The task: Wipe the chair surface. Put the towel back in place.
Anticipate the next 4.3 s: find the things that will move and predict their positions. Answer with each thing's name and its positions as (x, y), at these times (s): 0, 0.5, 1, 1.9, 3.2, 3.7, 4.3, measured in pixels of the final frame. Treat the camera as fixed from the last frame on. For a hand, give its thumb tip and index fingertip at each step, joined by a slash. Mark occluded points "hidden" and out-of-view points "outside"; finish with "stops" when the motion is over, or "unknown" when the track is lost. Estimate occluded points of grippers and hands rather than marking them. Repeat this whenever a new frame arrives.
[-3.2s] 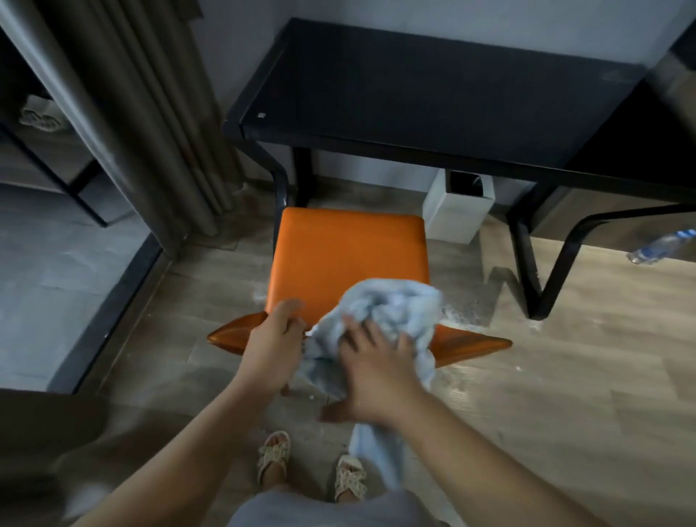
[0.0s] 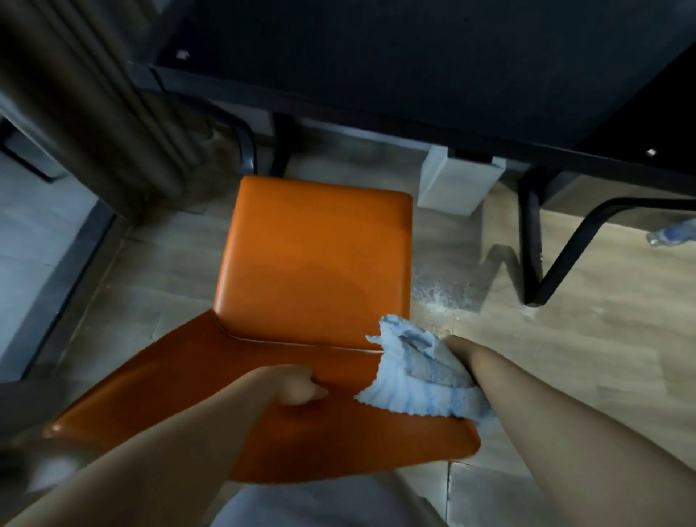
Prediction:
orange chair: hidden (310, 287) (313, 288) (319, 280) (330, 186) (319, 177) (319, 177)
light blue striped towel: hidden (438, 422) outside (346, 459) (356, 203) (477, 203) outside

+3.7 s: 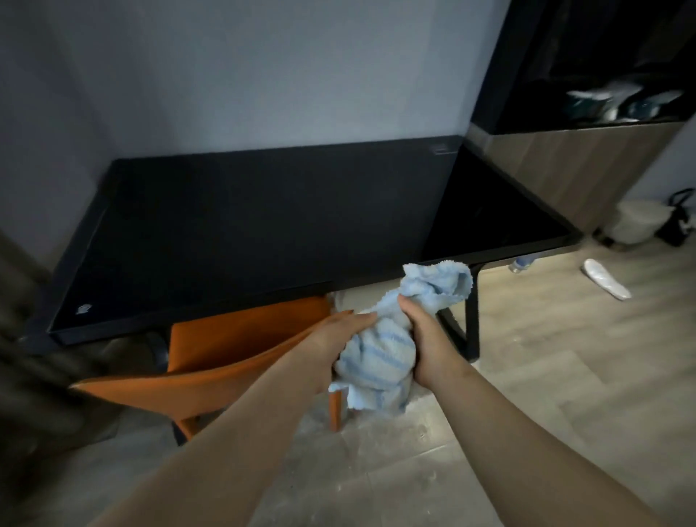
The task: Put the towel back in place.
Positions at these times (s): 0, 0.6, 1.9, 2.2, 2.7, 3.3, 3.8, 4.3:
light blue striped towel: (388, 342) (649, 267) (690, 133) (682, 119) (671, 93) (621, 116) (603, 107) (586, 111)
left hand: (370, 311)/(374, 330) (633, 226)/(626, 223) outside outside outside/(685, 44) (629, 30)/(607, 69) (603, 93)/(595, 94) (571, 81)/(576, 85)
right hand: (397, 296)/(372, 310) (673, 212)/(656, 225) outside outside (693, 37)/(691, 25) (652, 51)/(634, 70) (618, 79)/(608, 72) (595, 101)/(577, 109)

